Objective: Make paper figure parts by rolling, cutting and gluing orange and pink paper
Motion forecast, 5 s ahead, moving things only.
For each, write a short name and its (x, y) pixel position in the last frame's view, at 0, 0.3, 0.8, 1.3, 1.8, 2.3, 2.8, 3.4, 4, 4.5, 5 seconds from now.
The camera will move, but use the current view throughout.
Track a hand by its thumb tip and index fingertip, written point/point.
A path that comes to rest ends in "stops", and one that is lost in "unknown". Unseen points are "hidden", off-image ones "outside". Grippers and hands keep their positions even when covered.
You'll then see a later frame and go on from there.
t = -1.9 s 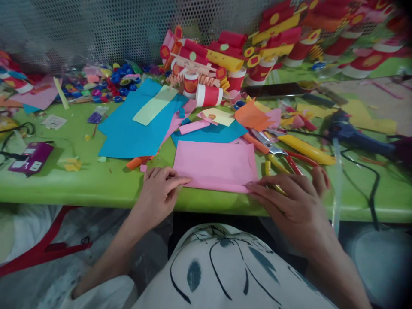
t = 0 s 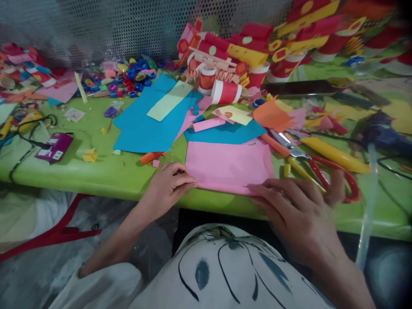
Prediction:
pink paper sheet: (229, 167) (230, 168) (230, 167) (244, 166) (241, 158) (239, 157) (239, 159) (234, 156) (224, 159) (222, 165) (223, 168)
left hand: (195, 184)/(197, 183) (192, 183)/(193, 166) (194, 179)/(191, 153) (211, 184)/(202, 164) (207, 184)/(202, 166) (205, 180)/(193, 163) (202, 186)/(190, 164) (199, 184)/(198, 180) (190, 183)/(182, 174) (187, 181)/(184, 187) (186, 183)/(181, 191)

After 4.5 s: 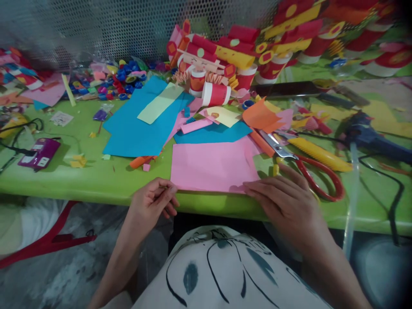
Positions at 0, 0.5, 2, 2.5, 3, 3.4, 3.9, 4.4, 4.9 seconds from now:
pink paper sheet: (212, 167) (213, 171) (210, 171) (206, 169) (201, 148) (257, 144) (261, 142) (257, 143) (241, 141)
left hand: (177, 185)/(175, 191) (176, 187)/(172, 195) (174, 191)/(175, 196) (171, 186)/(165, 193) (162, 169)/(144, 171) (195, 167)/(174, 165) (197, 164)/(183, 157) (216, 157)/(218, 161) (214, 154)/(209, 153)
right hand: (252, 189)/(245, 188) (255, 189)/(253, 189) (252, 186)/(245, 182) (245, 183)/(240, 184) (272, 167)/(307, 133) (233, 170)/(235, 158) (248, 160)/(251, 158) (249, 155)/(250, 156) (250, 156)/(249, 159)

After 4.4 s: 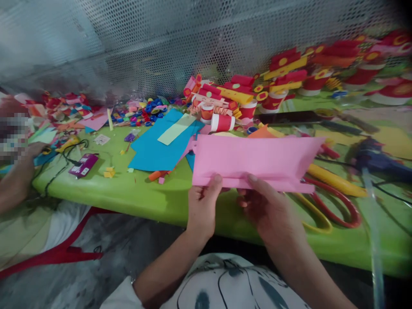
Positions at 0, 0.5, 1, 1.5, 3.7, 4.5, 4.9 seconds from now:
pink paper sheet: (252, 163) (239, 161) (245, 161) (244, 159) (238, 171) (245, 189) (274, 180)
left hand: (218, 173)/(222, 177) (217, 171)/(214, 170) (227, 158)/(220, 158) (225, 158)/(220, 162) (179, 182)/(177, 172) (196, 191)/(198, 185) (215, 188)/(210, 181)
right hand: (245, 173)/(248, 174) (246, 173)/(247, 177) (256, 180)/(262, 178) (256, 182)/(257, 180) (247, 189)/(252, 193) (284, 210)/(282, 214) (380, 230)/(357, 201)

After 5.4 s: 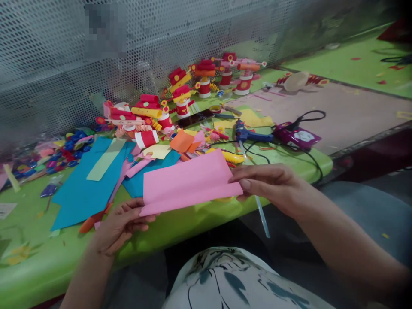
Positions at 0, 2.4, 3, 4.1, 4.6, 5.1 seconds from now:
pink paper sheet: (189, 183) (181, 184) (179, 181) (185, 179) (180, 179) (184, 182)
left hand: (151, 211)/(145, 202) (135, 209)/(132, 197) (140, 211)/(138, 190) (138, 209)/(135, 205) (142, 214)/(137, 210) (143, 216)/(137, 210)
right hand: (240, 185)/(232, 179) (224, 188)/(226, 183) (220, 183)/(221, 171) (225, 188)/(230, 176) (223, 179)/(223, 170) (224, 188)/(218, 178)

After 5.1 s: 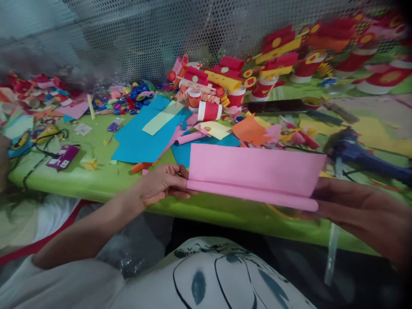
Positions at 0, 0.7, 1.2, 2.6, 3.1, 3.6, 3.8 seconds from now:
pink paper sheet: (252, 175) (257, 174) (248, 177) (245, 175) (245, 169) (248, 173) (244, 170)
left hand: (196, 186)/(189, 178) (193, 181)/(191, 176) (192, 189)/(195, 183) (185, 182)/(188, 177) (184, 178)/(187, 175) stops
right hand: (306, 206)/(294, 190) (310, 202)/(310, 195) (305, 203)/(303, 199) (294, 200)/(295, 194) (302, 195)/(305, 189) (304, 197)/(303, 190) (296, 196)/(300, 191)

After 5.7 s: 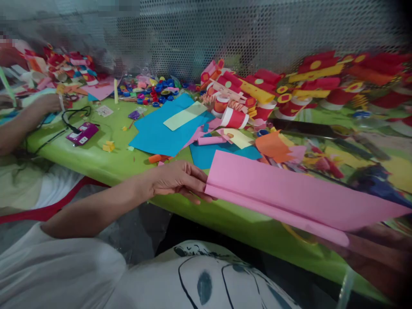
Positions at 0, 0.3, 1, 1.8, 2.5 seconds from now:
pink paper sheet: (280, 193) (272, 196) (271, 193) (276, 185) (274, 175)
left hand: (209, 192)/(218, 188) (205, 193)/(218, 195) (209, 189)/(212, 185) (208, 178)/(214, 175) (211, 175)/(216, 175)

